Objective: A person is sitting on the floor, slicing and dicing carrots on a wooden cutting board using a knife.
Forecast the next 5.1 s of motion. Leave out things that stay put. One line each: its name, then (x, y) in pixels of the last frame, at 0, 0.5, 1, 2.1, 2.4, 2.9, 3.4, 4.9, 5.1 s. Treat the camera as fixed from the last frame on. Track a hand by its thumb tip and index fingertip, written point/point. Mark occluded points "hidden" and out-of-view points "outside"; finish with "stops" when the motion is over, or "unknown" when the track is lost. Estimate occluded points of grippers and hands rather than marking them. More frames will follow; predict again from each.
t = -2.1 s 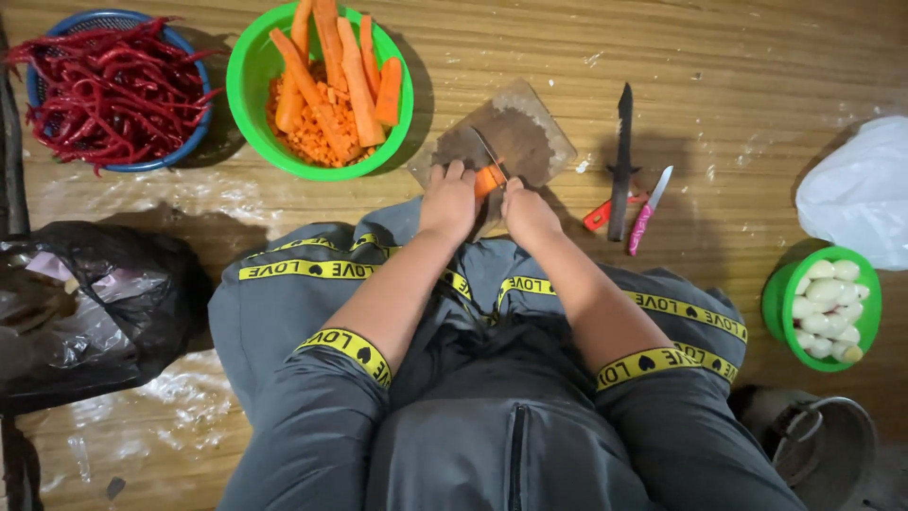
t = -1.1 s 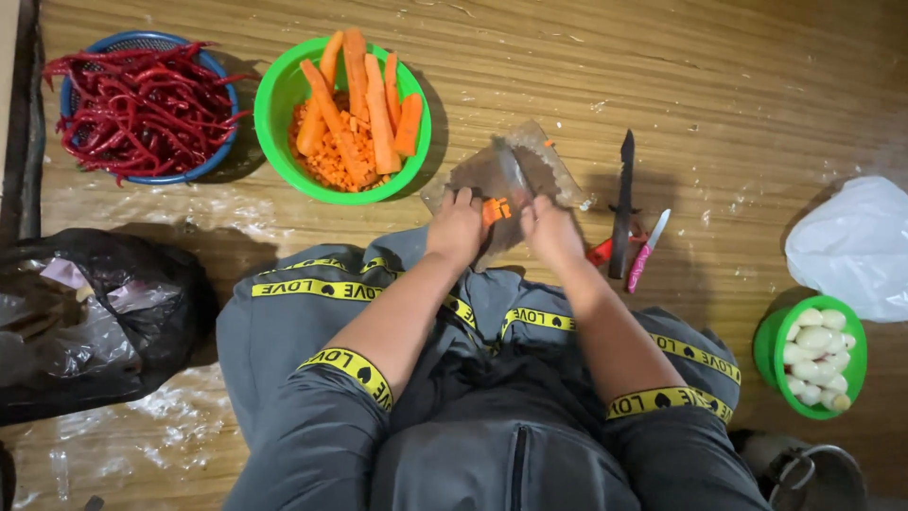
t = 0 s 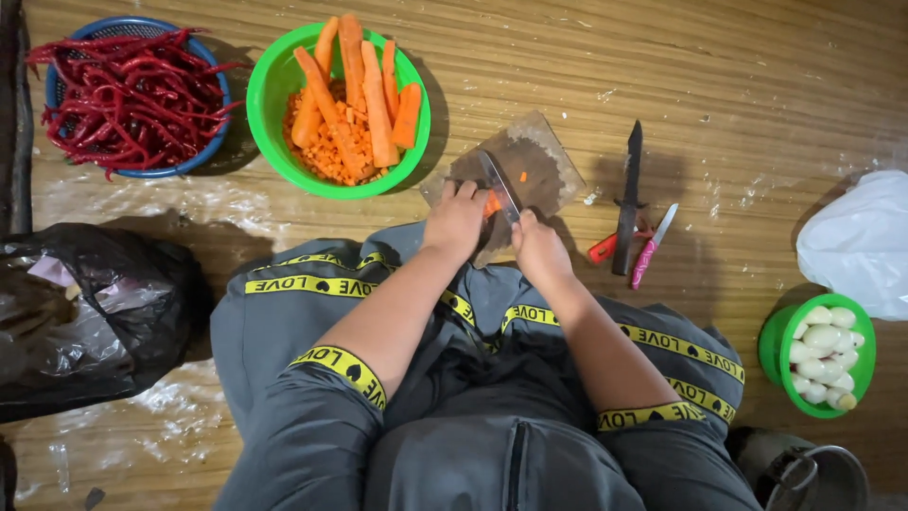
kitchen knife with steel blade: (502, 190) (487, 173) (486, 175) (480, 177) (480, 185) (481, 189) stops
right hand: (515, 228)/(524, 229) (503, 208)/(507, 203) (501, 213)/(506, 207) (496, 218)/(503, 217) (494, 232)/(502, 227) (494, 232)/(504, 231) stops

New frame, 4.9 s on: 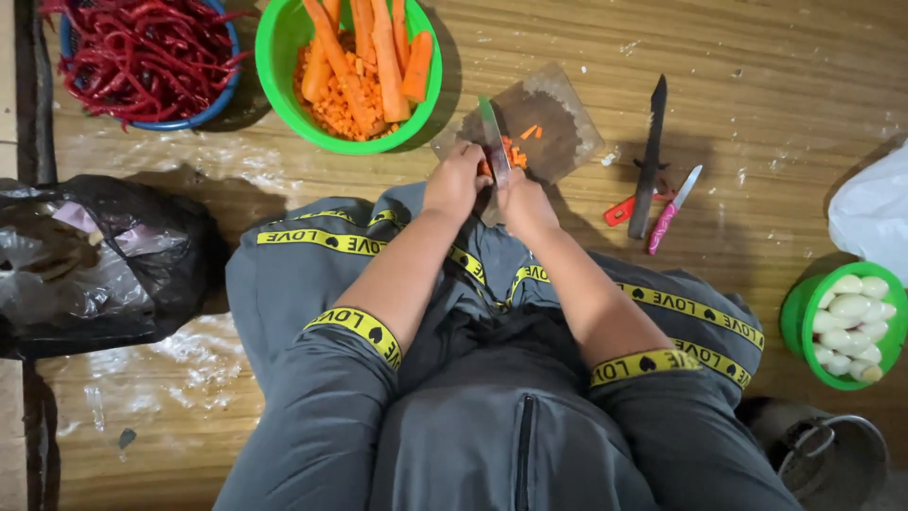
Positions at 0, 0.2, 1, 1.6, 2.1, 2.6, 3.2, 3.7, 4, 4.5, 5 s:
kitchen knife with steel blade: (497, 148) (491, 149) (483, 148) (508, 154) (511, 152) (502, 162) (500, 160) (509, 160) (498, 164) (488, 164) (509, 151)
left hand: (490, 181)/(480, 165) (490, 179)/(479, 165) (484, 173)/(475, 164) (486, 179)/(483, 166) (476, 166)/(468, 169) (467, 169)/(470, 158) (480, 173)/(474, 162) (481, 165)/(479, 153) (483, 181)/(479, 161) (476, 172)/(478, 171) (492, 180)/(481, 177)
right hand: (500, 187)/(510, 192) (502, 193)/(512, 194) (499, 185)/(506, 186) (516, 194)/(525, 200) (518, 197)/(529, 202) (511, 204)/(520, 208) (512, 202)/(522, 206) (518, 202)/(527, 209) (508, 207)/(518, 210) (506, 208)/(512, 203) (518, 194)/(526, 202)

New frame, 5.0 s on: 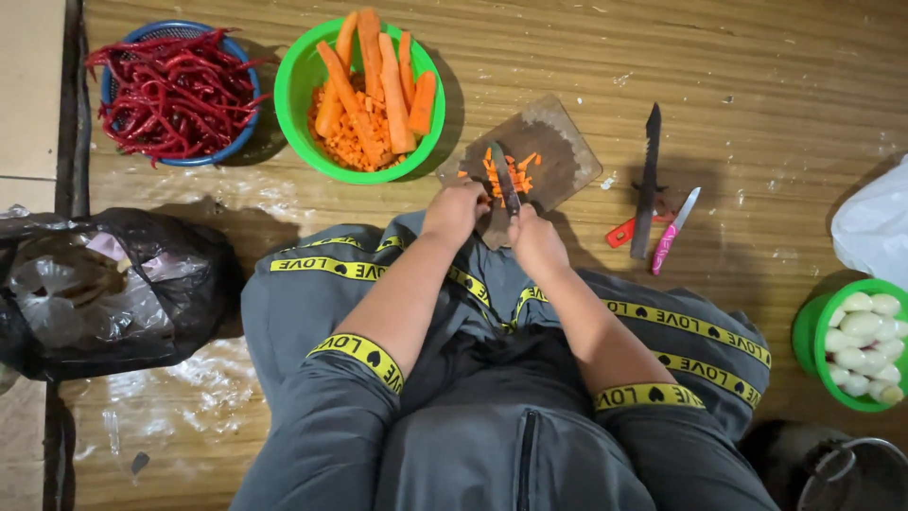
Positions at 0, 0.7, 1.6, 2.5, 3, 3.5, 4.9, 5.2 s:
kitchen knife with steel blade: (505, 180) (536, 177) (559, 157) (582, 199) (581, 67) outside (582, 199) (583, 206)
wooden cutting board: (524, 166) (524, 166) (538, 166) (533, 173) (499, 88) (428, 60) (532, 186) (531, 180)
bunch of cut carrot pieces: (506, 176) (526, 176) (530, 172) (525, 173) (492, 87) (378, 78) hidden hidden
short carrot chunk: (421, 104) (421, 104) (421, 104) (421, 104) (421, 104) hidden (437, 90) (444, 91)
left hand: (490, 208)/(480, 205) (475, 137)/(476, 139) (473, 164)/(473, 159) (471, 194)/(453, 168) (395, 148)/(402, 149) (403, 103)/(384, 54) (434, 105)/(412, 81) (440, 94)/(435, 100)
right hand: (514, 221)/(523, 228) (546, 216)/(554, 220) (568, 198)/(577, 203) (549, 201)/(569, 206) (550, 87)/(566, 78) (434, 46)/(453, 29) (564, 211)/(572, 217) (554, 211)/(572, 214)

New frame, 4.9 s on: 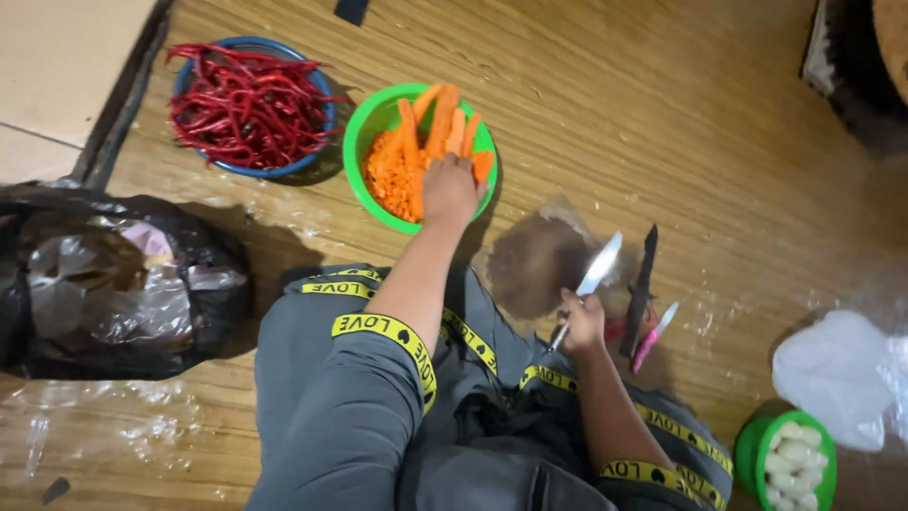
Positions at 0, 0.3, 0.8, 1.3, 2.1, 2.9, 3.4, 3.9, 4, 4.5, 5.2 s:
kitchen knife with steel blade: (587, 287) (588, 293) (587, 286) (551, 286) (556, 286) (530, 273) (545, 273) (547, 274) (548, 273) (537, 271) (533, 270)
wooden cutting board: (539, 264) (540, 258) (533, 247) stops
short carrot chunk: (481, 166) (480, 165) (520, 268) (531, 266) (532, 270) (527, 268) (523, 270) (523, 273) (523, 270) (521, 270) (528, 286)
left hand: (479, 179)/(464, 154) (481, 169)/(474, 172) (525, 282)/(531, 260) (548, 278)/(539, 257) (547, 280)/(536, 274) (543, 278)/(535, 269) (542, 281)/(534, 274) (533, 279)/(528, 275) (532, 279)/(527, 274) (531, 278)/(526, 275) (539, 292)/(541, 281)
right hand: (570, 294)/(575, 301) (561, 292)/(576, 298) (586, 300)/(580, 304) (556, 320)/(560, 318) (563, 331)/(570, 323) (538, 309)/(539, 306) (555, 321)/(560, 316) (560, 316)/(561, 316) (558, 313)/(560, 315) (550, 304)/(547, 308) (549, 298)/(551, 298)

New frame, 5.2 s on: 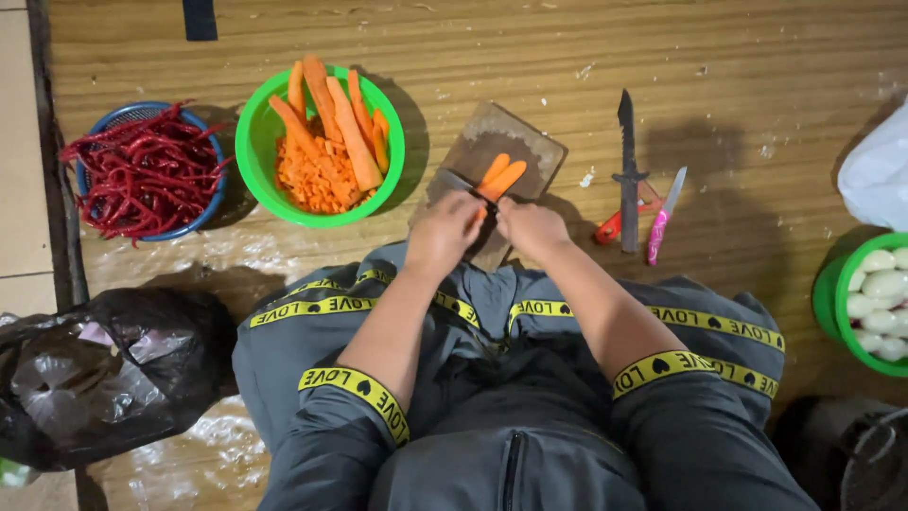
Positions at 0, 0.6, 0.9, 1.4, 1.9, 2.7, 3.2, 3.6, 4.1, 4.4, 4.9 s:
kitchen knife with steel blade: (478, 194) (460, 197) (465, 196) (460, 199) (458, 189) (474, 170) (474, 162) (475, 170) (474, 172) (465, 173) (469, 159)
short carrot chunk: (480, 213) (465, 207) (463, 202) (465, 212) (457, 191) (469, 203) (467, 200) stops
left hand: (480, 218)/(477, 206) (452, 204)/(438, 198) (445, 205)/(437, 197) (443, 211)/(436, 209) (436, 199)/(431, 196) (449, 218)/(448, 211) (454, 214)/(447, 209) (452, 211)/(446, 205) (456, 207)/(447, 203) (448, 205)/(445, 199) (453, 207)/(443, 196)
right hand: (503, 217)/(511, 216) (497, 231)/(502, 225) (497, 223)/(504, 217) (495, 228)/(502, 222) (491, 214)/(495, 207) (495, 207)/(504, 197) (495, 202)/(503, 193) (491, 210)/(500, 205) (488, 212)/(500, 205) (486, 210)/(494, 204) (485, 197)/(494, 196)

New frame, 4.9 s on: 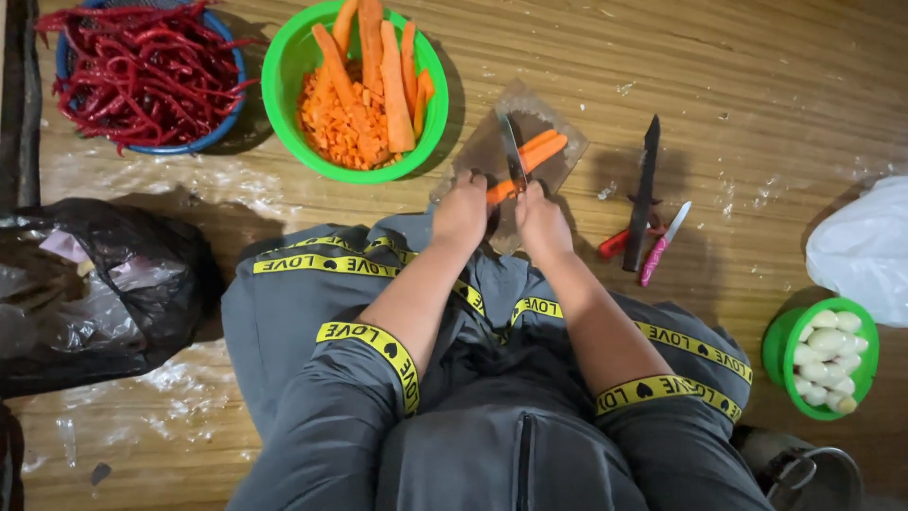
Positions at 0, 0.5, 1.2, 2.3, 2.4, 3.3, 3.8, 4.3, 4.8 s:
kitchen knife with steel blade: (514, 158) (499, 153) (507, 162) (489, 169) (493, 183) (489, 174) (482, 175) stops
short carrot chunk: (499, 192) (498, 188) (497, 195) (496, 187) (489, 202) (486, 196) (481, 195) stops
right hand: (521, 199)/(528, 200) (513, 193)/(520, 195) (520, 198)/(526, 198) (507, 219)/(512, 207) (507, 219)/(514, 222) (501, 212)/(509, 219) (497, 212)/(507, 218) stops

